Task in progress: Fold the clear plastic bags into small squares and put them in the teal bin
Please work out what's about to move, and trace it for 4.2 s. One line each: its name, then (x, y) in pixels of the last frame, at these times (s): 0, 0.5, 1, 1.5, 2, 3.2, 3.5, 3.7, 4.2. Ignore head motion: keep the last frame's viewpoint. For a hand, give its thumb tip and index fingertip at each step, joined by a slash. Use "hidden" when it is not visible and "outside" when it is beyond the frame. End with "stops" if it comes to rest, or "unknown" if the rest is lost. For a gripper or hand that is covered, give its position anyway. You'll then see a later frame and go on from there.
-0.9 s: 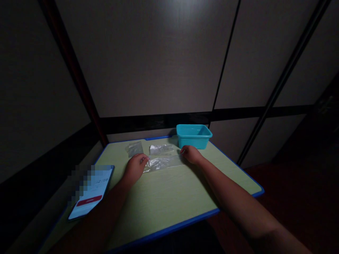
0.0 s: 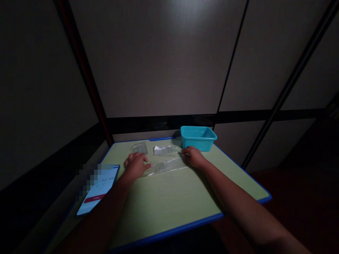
left hand: (151, 165)/(147, 162) (149, 165)/(146, 164) (146, 169)/(143, 166) (146, 169)/(142, 165) (146, 159)/(146, 161) (145, 155)/(145, 158) (144, 155)/(144, 157) (147, 153)/(145, 148) (174, 180)/(174, 162)

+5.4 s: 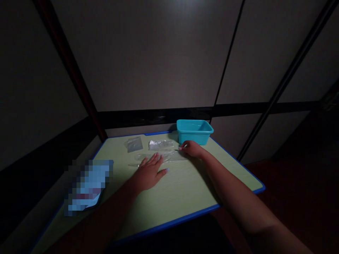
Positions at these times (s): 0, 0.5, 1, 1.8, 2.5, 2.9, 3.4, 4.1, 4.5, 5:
left hand: (165, 170)/(164, 158) (168, 173)/(165, 158) (169, 174)/(169, 161) (168, 174)/(163, 160) (169, 175)/(164, 160) (160, 165)/(156, 155) (154, 161)/(147, 164) (156, 167)/(149, 168) (152, 166)/(147, 168) (151, 165)/(145, 167)
right hand: (180, 149)/(181, 149) (184, 160)/(179, 151) (187, 158)/(181, 149) (166, 160)/(165, 151) (165, 160)/(164, 148) (166, 162)/(164, 151) (172, 155)/(170, 144) (164, 163)/(163, 150) (165, 163)/(162, 152) unknown

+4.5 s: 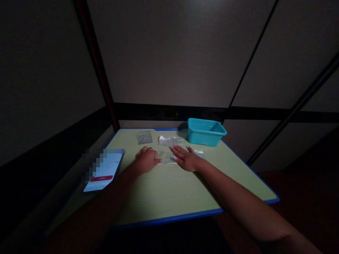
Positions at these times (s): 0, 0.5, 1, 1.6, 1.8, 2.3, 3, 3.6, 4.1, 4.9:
left hand: (160, 160)/(156, 161) (159, 159)/(154, 160) (187, 179)/(182, 156) (186, 179)/(178, 160) (177, 174)/(170, 156) (166, 164)/(153, 151) (174, 168)/(170, 154) (173, 170)/(169, 153) (167, 155)/(160, 143) (171, 159)/(167, 148)

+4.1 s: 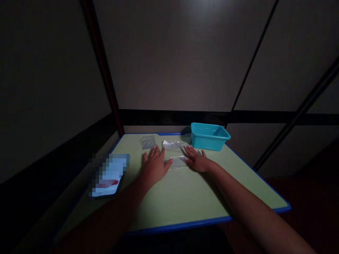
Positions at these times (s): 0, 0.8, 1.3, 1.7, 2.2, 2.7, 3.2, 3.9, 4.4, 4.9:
left hand: (172, 160)/(164, 148) (175, 163)/(171, 152) (175, 165)/(173, 155) (176, 166)/(172, 155) (176, 166)/(171, 154) (175, 166)/(170, 154) (172, 163)/(168, 150) (166, 150)/(168, 148) (167, 151)/(168, 150) (170, 161)/(165, 150)
right hand: (185, 158)/(184, 146) (178, 162)/(175, 152) (177, 162)/(175, 151) (177, 164)/(176, 151) (179, 167)/(180, 151) (185, 161)/(185, 150) (185, 156)/(183, 143) (192, 146)/(191, 145) (193, 146)/(193, 146) (185, 151)/(184, 147)

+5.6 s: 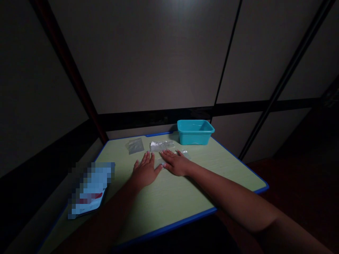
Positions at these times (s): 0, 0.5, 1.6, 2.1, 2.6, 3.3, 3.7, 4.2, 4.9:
right hand: (163, 165)/(160, 153) (166, 164)/(164, 153) (177, 154)/(175, 145) (167, 165)/(166, 151) (173, 162)/(176, 148) (176, 160)/(177, 147) (174, 162)/(176, 148) (167, 164)/(168, 148) (176, 163)/(176, 149)

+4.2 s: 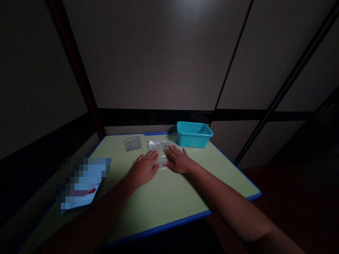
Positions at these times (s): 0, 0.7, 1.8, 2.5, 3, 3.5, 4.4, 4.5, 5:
left hand: (158, 164)/(160, 155) (159, 167)/(160, 157) (159, 166)/(156, 155) (158, 167)/(153, 155) (169, 174)/(166, 158) (173, 177)/(169, 158) (173, 174)/(166, 157) (171, 173)/(163, 157) (165, 170)/(159, 157)
right hand: (164, 164)/(166, 148) (173, 164)/(173, 150) (164, 164)/(164, 151) unknown

